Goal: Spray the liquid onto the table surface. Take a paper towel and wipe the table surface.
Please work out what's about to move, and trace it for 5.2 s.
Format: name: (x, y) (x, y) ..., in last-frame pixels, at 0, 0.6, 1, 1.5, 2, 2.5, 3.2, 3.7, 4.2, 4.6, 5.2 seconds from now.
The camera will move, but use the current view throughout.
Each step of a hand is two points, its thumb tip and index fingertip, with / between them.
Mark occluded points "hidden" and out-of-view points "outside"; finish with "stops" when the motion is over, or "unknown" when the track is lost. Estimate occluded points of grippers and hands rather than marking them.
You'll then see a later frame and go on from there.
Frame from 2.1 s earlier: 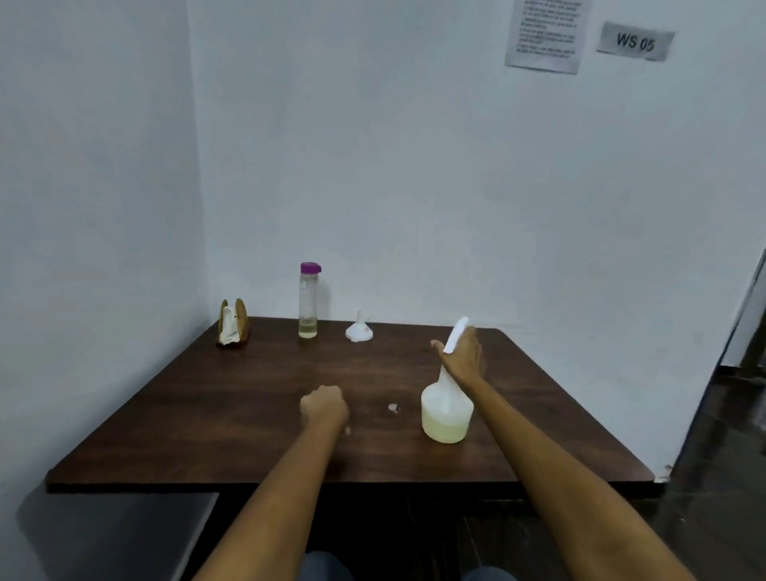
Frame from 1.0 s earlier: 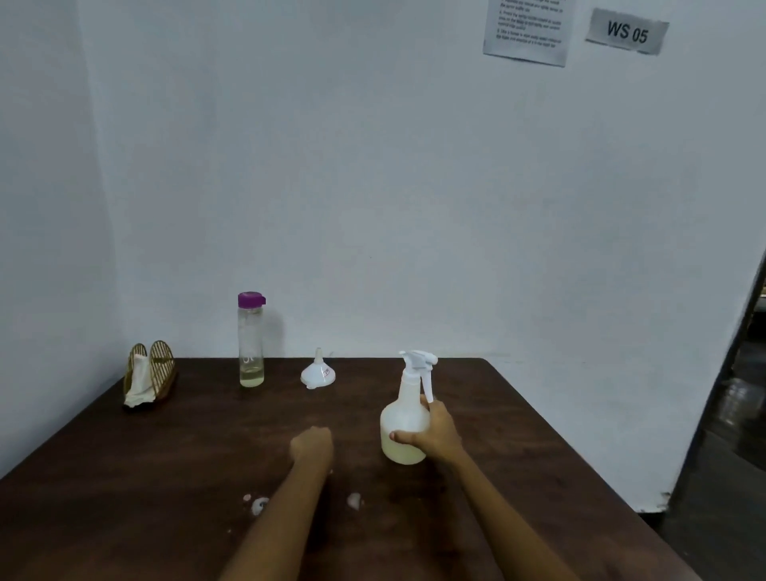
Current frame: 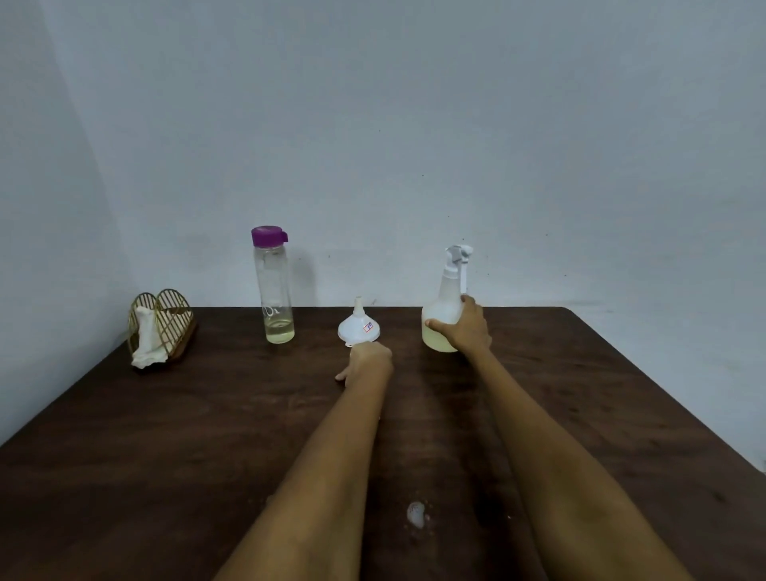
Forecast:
white paper towel: (148, 337) (148, 337) (148, 337) (148, 337) (148, 337) (124, 336) (186, 549) (181, 545) (461, 499) (488, 519) outside
left hand: (379, 370)/(371, 356) (370, 387)/(369, 361) (283, 419)/(256, 413) (106, 501)/(65, 456) (102, 453)/(84, 414) (109, 466)/(79, 421) (41, 510)/(69, 486) (94, 555)/(117, 525) (134, 566)/(148, 531) (118, 570)/(131, 544) outside/(50, 576)
right hand: (426, 321)/(461, 297) (423, 353)/(453, 332) (359, 372)/(375, 360) (164, 405)/(178, 376) (137, 357)/(133, 320) (132, 316)/(137, 307) (244, 449)/(230, 435) outside (472, 530)/(471, 509) (484, 542)/(509, 523) outside

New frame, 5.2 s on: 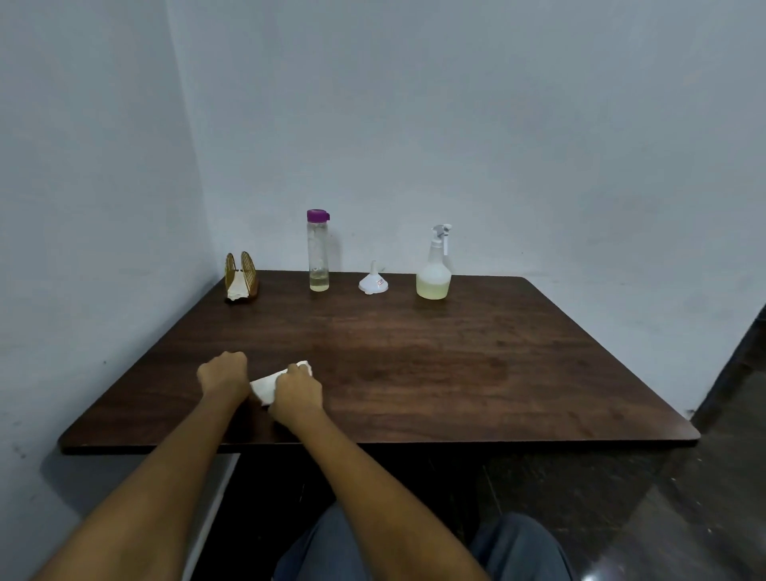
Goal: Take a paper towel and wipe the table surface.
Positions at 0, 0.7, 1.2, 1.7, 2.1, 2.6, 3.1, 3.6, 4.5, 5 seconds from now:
white paper towel: (275, 382) (528, 360) (354, 341) (379, 351) (529, 372) (295, 390) (521, 391) (330, 408) (438, 393) (296, 360)
left hand: (233, 378)/(233, 370) (271, 363)/(274, 361) (262, 357)/(262, 355) (241, 373)/(247, 372) (267, 371)/(274, 370) (233, 384)/(238, 379) (269, 384)/(272, 379) (251, 394)/(251, 386) (290, 381)/(278, 364) (252, 361)/(245, 353)
right hand: (273, 402)/(285, 379) (518, 368)/(531, 364) (348, 344)/(356, 338) (378, 361)/(384, 350) (523, 380)/(533, 379) (290, 416)/(301, 400) (499, 407)/(514, 396) (311, 436)/(323, 426) (418, 407)/(432, 400) (291, 375)/(300, 361)

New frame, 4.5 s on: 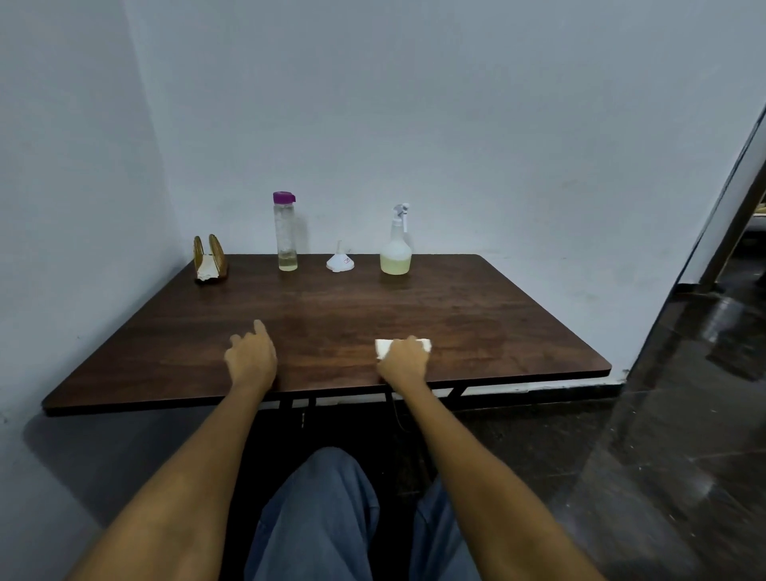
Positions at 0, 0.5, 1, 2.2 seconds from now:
white paper towel: (400, 346) (269, 327) (396, 296) (599, 435)
left hand: (266, 341)/(254, 327) (228, 328)/(221, 322) (267, 309)/(256, 304) (582, 443)/(586, 418)
right hand: (382, 357)/(394, 352) (265, 339)/(273, 328) (390, 300)/(399, 297) (599, 444)/(603, 442)

